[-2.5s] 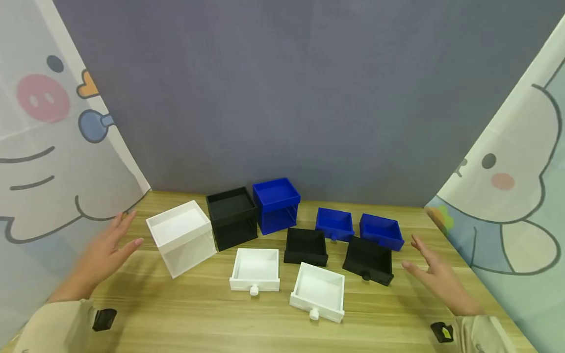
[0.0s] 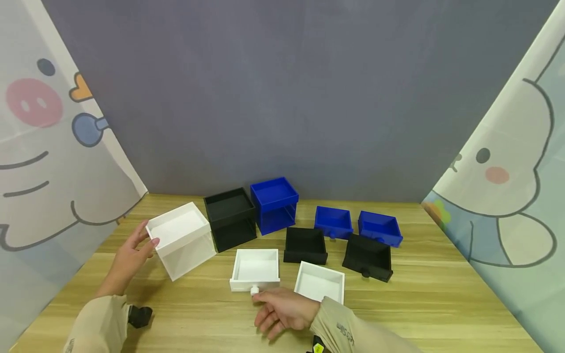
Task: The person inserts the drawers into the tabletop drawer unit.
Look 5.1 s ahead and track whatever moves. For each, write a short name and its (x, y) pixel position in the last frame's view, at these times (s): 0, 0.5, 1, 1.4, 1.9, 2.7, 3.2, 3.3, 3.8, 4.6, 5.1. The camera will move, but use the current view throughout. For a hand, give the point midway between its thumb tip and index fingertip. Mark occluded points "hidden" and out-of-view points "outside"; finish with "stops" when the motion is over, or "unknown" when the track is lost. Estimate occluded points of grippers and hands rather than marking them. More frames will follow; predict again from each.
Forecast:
white plastic drawer with knob: (255, 270) (255, 269) (257, 266) (254, 268) (237, 272) (211, 278) (203, 280) (202, 279) (201, 275) stops
right hand: (247, 310) (249, 299) (252, 291) (249, 293) (235, 297) (212, 306) (205, 307) (204, 307) (201, 300) stops

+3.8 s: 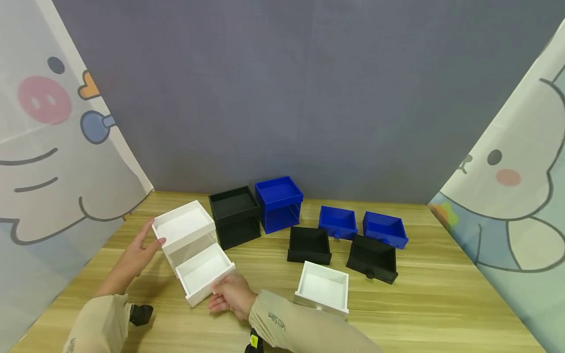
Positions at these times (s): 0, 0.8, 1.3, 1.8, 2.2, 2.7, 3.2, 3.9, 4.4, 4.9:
white plastic drawer with knob: (205, 273) (205, 273) (203, 269) (203, 268) (202, 266) (200, 263) (200, 261) (197, 259) stops
right hand: (205, 298) (205, 297) (203, 294) (202, 293) (202, 290) (200, 286) (201, 282) (202, 279) (200, 276) (196, 272)

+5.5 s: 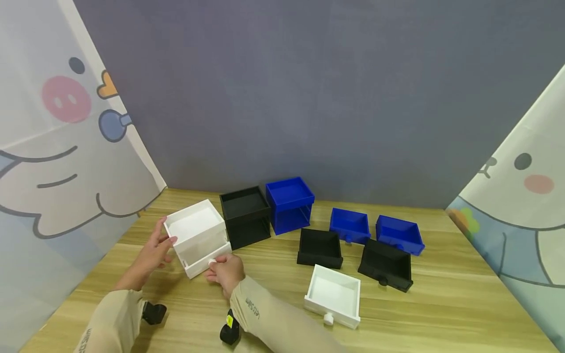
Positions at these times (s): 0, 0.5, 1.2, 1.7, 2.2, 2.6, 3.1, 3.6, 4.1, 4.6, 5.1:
right hand: (203, 267) (203, 265) (207, 277) (246, 316) (298, 334) (317, 349) (328, 347) (333, 328) (330, 323) stops

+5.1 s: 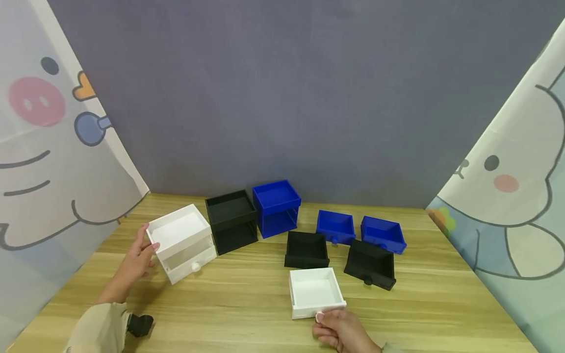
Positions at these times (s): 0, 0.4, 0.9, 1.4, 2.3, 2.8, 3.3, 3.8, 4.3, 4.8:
white plastic drawer with knob: (316, 292) (308, 296) (296, 292) (269, 288) (234, 285) (224, 275) (212, 273) (204, 274) (198, 269) (197, 270)
right hand: (317, 325) (312, 334) (303, 327) (276, 321) (240, 316) (228, 304) (216, 298) (205, 300) (199, 297) (197, 295)

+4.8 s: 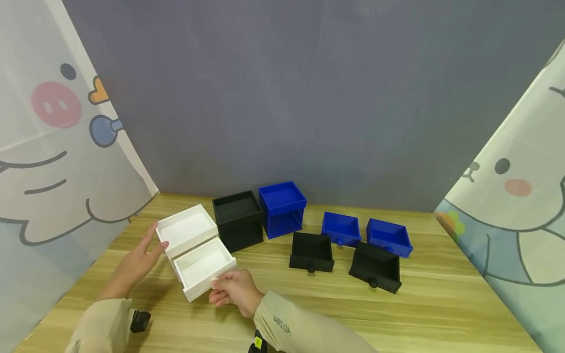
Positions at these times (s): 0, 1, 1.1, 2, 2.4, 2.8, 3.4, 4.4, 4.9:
white plastic drawer with knob: (204, 269) (203, 266) (203, 266) (201, 263) (200, 263) (199, 263) (200, 262) (198, 258) (198, 257)
right hand: (203, 293) (199, 292) (200, 291) (198, 289) (197, 290) (197, 288) (205, 282) (202, 277) (200, 276)

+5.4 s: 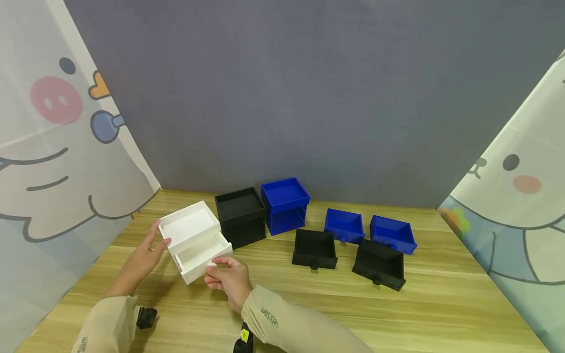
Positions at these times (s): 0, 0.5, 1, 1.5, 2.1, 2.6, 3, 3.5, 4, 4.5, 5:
left hand: (154, 231) (154, 231) (154, 230) (154, 231) (154, 231) (154, 231) (155, 231) (154, 231) (155, 231) (155, 232) (170, 206)
right hand: (202, 271) (200, 269) (198, 265) (196, 263) (196, 260) (194, 258) (194, 257) (193, 256) (193, 255) (211, 262) (257, 272)

